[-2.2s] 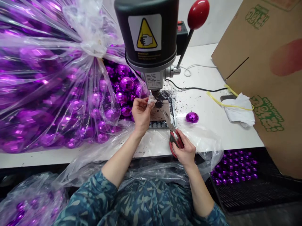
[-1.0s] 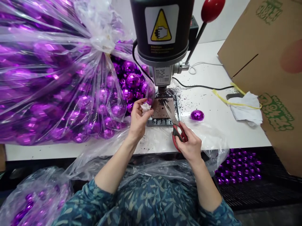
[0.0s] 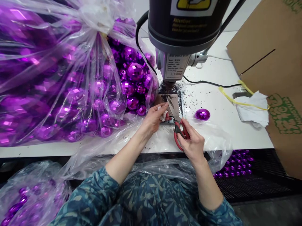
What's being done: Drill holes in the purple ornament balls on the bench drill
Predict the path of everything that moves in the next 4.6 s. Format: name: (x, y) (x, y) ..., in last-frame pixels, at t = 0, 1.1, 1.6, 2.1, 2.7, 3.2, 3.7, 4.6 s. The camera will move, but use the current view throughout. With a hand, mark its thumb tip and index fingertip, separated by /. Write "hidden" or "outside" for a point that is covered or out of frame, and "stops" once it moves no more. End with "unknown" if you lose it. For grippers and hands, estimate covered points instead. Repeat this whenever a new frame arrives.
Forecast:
small crumpled white tissue: (163, 116) (157, 107) (157, 105) stops
left hand: (173, 100)/(169, 105) (167, 98)/(166, 95) stops

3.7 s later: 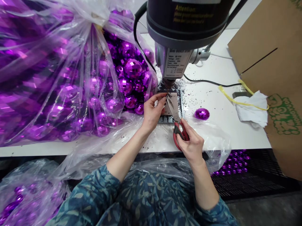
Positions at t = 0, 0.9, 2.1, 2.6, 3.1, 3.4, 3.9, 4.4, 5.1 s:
red and grey scissors: (178, 123) (177, 123) (181, 122) (199, 124) (187, 123) (179, 126) (172, 125) (169, 128) (159, 124)
small crumpled white tissue: (156, 103) (156, 103) (150, 103) (158, 101) (157, 100) (151, 100) (150, 101) (148, 105) (155, 106)
left hand: (169, 96)/(167, 95) (168, 95)/(166, 95) (159, 93)/(158, 92) (169, 97)/(169, 93) (164, 96)/(167, 94) (159, 95)/(161, 92) (158, 97)/(159, 92) (156, 98)/(157, 94) (164, 100)/(164, 103)
right hand: (178, 132)/(180, 118) (178, 133)/(181, 118) (187, 128)/(184, 115) (200, 135)/(202, 121) (189, 135)/(189, 121) (174, 134)/(177, 122) (166, 130)/(169, 122) (159, 134)/(168, 125) (149, 125)/(161, 120)

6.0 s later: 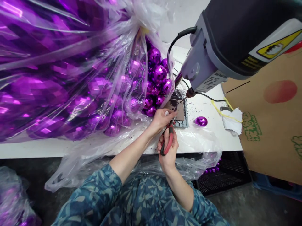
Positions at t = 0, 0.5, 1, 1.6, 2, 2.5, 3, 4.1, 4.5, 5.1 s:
red and grey scissors: (171, 129) (174, 128) (172, 128) (175, 128) (176, 128) (176, 128) (177, 134) (187, 131) (196, 124) (199, 126)
small crumpled white tissue: (167, 113) (169, 111) (168, 111) (171, 112) (171, 110) (171, 112) (166, 107) (170, 104) stops
left hand: (184, 109)/(176, 114) (186, 108)/(178, 113) (186, 107)/(177, 113) (186, 109)/(178, 114) (189, 108)/(181, 113) (188, 108)/(180, 114) (173, 105)/(173, 105) (177, 102)/(179, 102) (178, 102)/(181, 100) (177, 104)/(178, 101)
right hand: (167, 130)/(168, 127) (170, 129)/(170, 126) (167, 130)/(171, 124) (171, 131)/(171, 126) (172, 130)/(174, 123) (172, 130)/(174, 124) (170, 140)/(175, 130) (183, 137)/(183, 126) (197, 131)/(187, 119) (204, 131)/(192, 130)

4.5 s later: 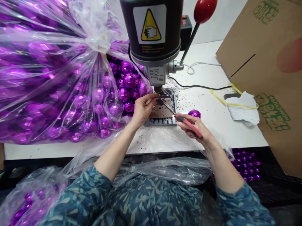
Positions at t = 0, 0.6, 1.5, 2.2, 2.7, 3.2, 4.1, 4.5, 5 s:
red and grey scissors: (178, 117) (179, 118) (171, 125) (169, 124) (168, 124) (167, 125) (164, 124) (162, 124) (165, 123)
right hand: (175, 124)/(172, 115) (179, 122)/(176, 124) (175, 127)/(170, 131) (174, 126)/(166, 130) (173, 125)/(162, 126) (172, 127)/(162, 127) (168, 124)/(160, 127) (164, 124)/(160, 132) (169, 124)/(159, 128)

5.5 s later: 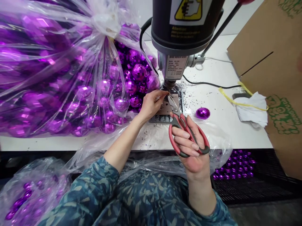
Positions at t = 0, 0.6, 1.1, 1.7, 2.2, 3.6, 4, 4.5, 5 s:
red and grey scissors: (179, 118) (177, 118) (181, 126) (177, 124) (177, 126) (176, 126) (172, 125) (171, 123) (170, 123)
right hand: (186, 117)/(173, 116) (187, 115)/(172, 117) (187, 127)/(175, 132) (178, 127)/(173, 137) (176, 128)/(174, 136) (172, 130)/(173, 126) (175, 127)/(170, 138) stops

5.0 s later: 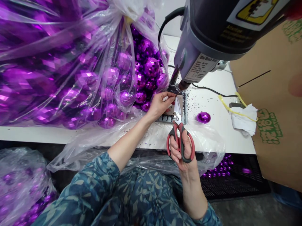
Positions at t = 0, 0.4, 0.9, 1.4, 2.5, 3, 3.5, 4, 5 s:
red and grey scissors: (178, 125) (177, 125) (179, 125) (178, 124) (180, 126) (181, 126) (180, 125) (181, 125) (188, 124)
right hand: (183, 129)/(174, 139) (184, 128)/(174, 140) (186, 128)/(173, 131) (182, 128)/(172, 131) (180, 130)/(174, 127) (186, 131)/(179, 144) (187, 130)/(177, 141) (188, 130)/(176, 138) (194, 127)/(184, 132)

